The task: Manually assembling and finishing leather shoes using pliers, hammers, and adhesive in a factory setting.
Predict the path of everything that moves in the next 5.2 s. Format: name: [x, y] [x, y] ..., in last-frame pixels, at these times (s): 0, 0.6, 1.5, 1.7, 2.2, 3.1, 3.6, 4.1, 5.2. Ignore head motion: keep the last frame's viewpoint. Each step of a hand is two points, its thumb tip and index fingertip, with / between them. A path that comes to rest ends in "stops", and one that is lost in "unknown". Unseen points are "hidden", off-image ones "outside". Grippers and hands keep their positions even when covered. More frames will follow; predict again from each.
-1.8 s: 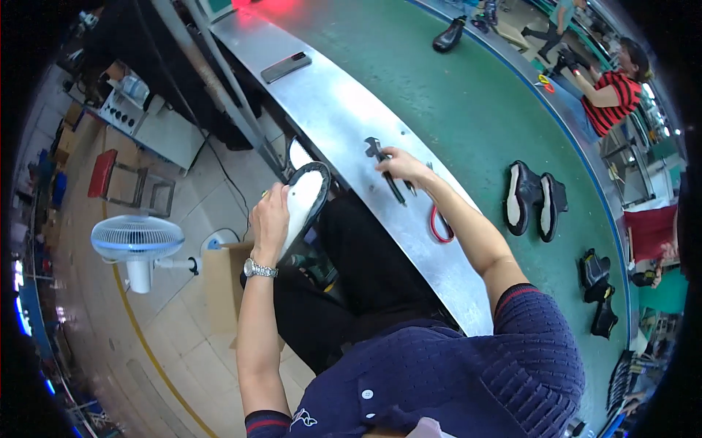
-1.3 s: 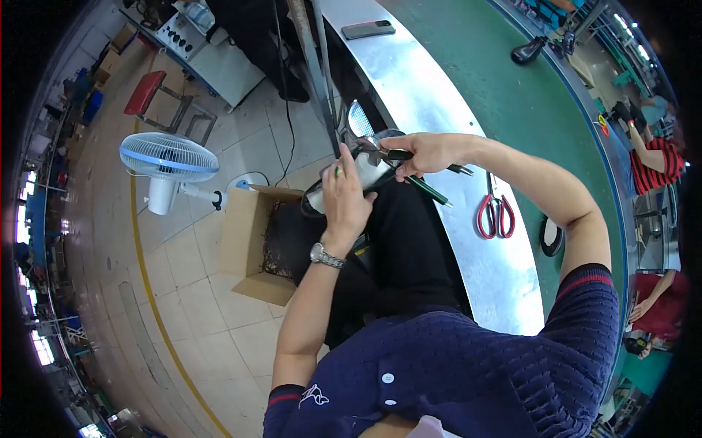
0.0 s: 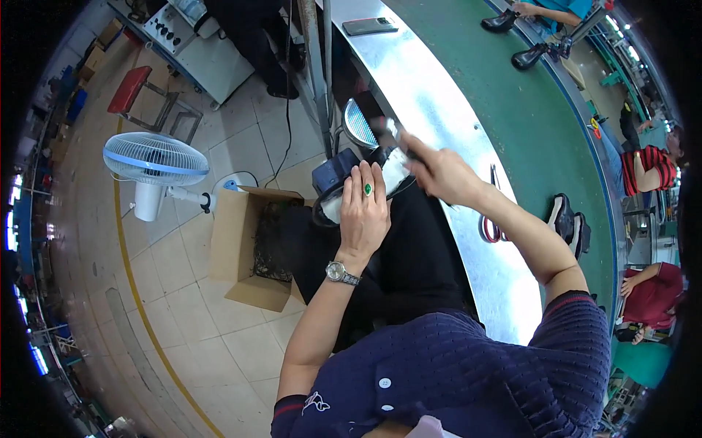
black leather shoe with white insole: [378, 177] [380, 177] [375, 178] [376, 180] [372, 182] [375, 170] [374, 173] [362, 201] [349, 250]
green-handled lasting pliers: [408, 151] [399, 160] [408, 203] [410, 203] [387, 164] [358, 181] [359, 191] [382, 167] [358, 262]
left hand: [384, 199]/[373, 165] [383, 194]/[374, 171] [361, 187]/[349, 160] [372, 211]/[356, 173] [370, 206]/[360, 177] [347, 217]/[337, 185] [348, 219]/[324, 180] [354, 227]/[317, 175] [339, 273]/[328, 260]
right hand: [410, 165]/[401, 128] [402, 177]/[389, 142] [400, 212]/[390, 190] [407, 212]/[393, 188] [395, 188]/[377, 147] [373, 214]/[353, 157] [375, 212]/[357, 167] [395, 183]/[377, 147] [387, 272]/[344, 252]

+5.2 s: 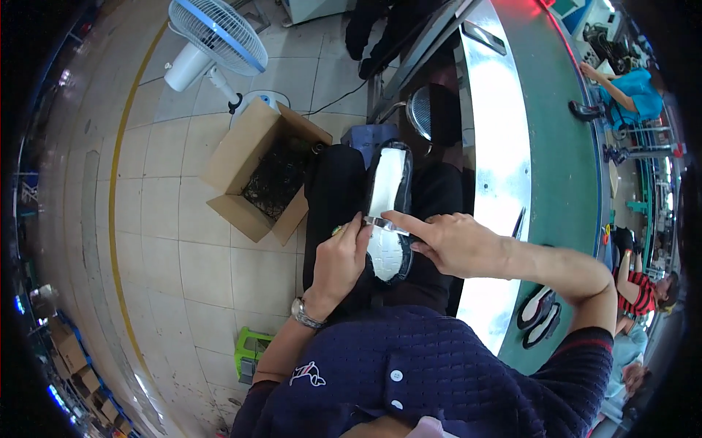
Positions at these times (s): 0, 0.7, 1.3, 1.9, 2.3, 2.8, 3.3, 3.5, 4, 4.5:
green-handled lasting pliers: [399, 228] [408, 165] [405, 178] [398, 207] [416, 233] [415, 239] [394, 226] [393, 231] [394, 226] [381, 265]
left hand: [369, 230]/[360, 212] [388, 198]/[382, 173] [388, 202]/[378, 176] [391, 233]/[378, 182] [351, 216]/[373, 195] [375, 221]/[371, 194] [390, 236]/[370, 189] [391, 242]/[370, 192] [381, 249]/[372, 201] [399, 267]/[376, 213]
right hand: [421, 251]/[391, 212] [420, 194]/[388, 151] [415, 193]/[389, 154] [412, 221]/[381, 183] [444, 235]/[393, 229] [443, 236]/[395, 234] [410, 237]/[371, 208] [415, 240]/[374, 215] [411, 239]/[379, 205] [416, 257]/[369, 243]

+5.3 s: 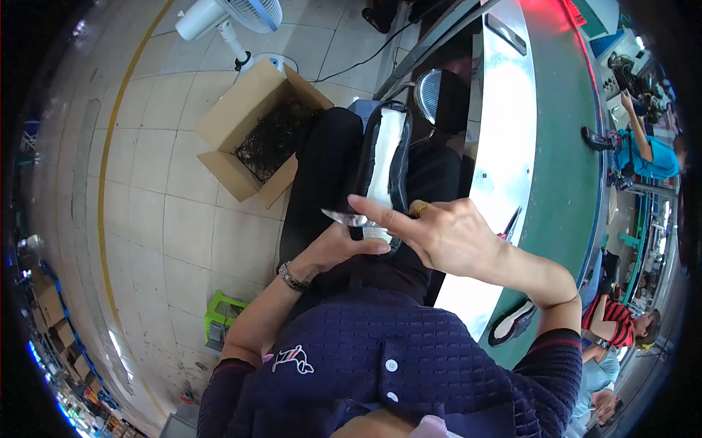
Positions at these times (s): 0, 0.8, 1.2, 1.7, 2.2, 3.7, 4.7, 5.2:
black leather shoe with white insole: [384, 175] [448, 193] [480, 211] [459, 210] [536, 217] [575, 269] stops
green-handled lasting pliers: [373, 222] [476, 147] [496, 214] [489, 196] stops
left hand: [386, 248]/[385, 221] [400, 213]/[380, 146] [400, 255]/[392, 167] [388, 258]/[380, 180] [445, 219]/[420, 151] [368, 186]/[368, 186] stops
right hand: [400, 228]/[360, 196] [464, 169]/[485, 139] [488, 218]/[501, 209] [450, 229]/[465, 191] [477, 244]/[474, 235] [359, 168]/[355, 168] stops

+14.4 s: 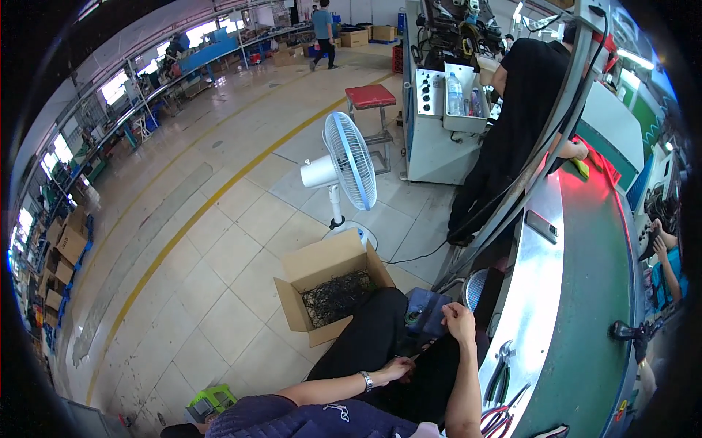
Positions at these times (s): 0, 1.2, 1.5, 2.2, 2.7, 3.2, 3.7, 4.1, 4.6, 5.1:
left hand: [412, 366]/[416, 367] [412, 368]/[418, 368] [414, 369]/[420, 368] [423, 368]/[427, 368] [425, 364]/[430, 363] [420, 365]/[425, 364] stops
right hand: [447, 308]/[446, 311] [445, 310]/[446, 312] [446, 311]/[446, 313] [450, 314]/[451, 317] [470, 288]/[467, 292] [463, 291]/[463, 297] [460, 293]/[460, 298] [465, 295]/[464, 300] [453, 299]/[452, 302] [451, 298]/[450, 300]

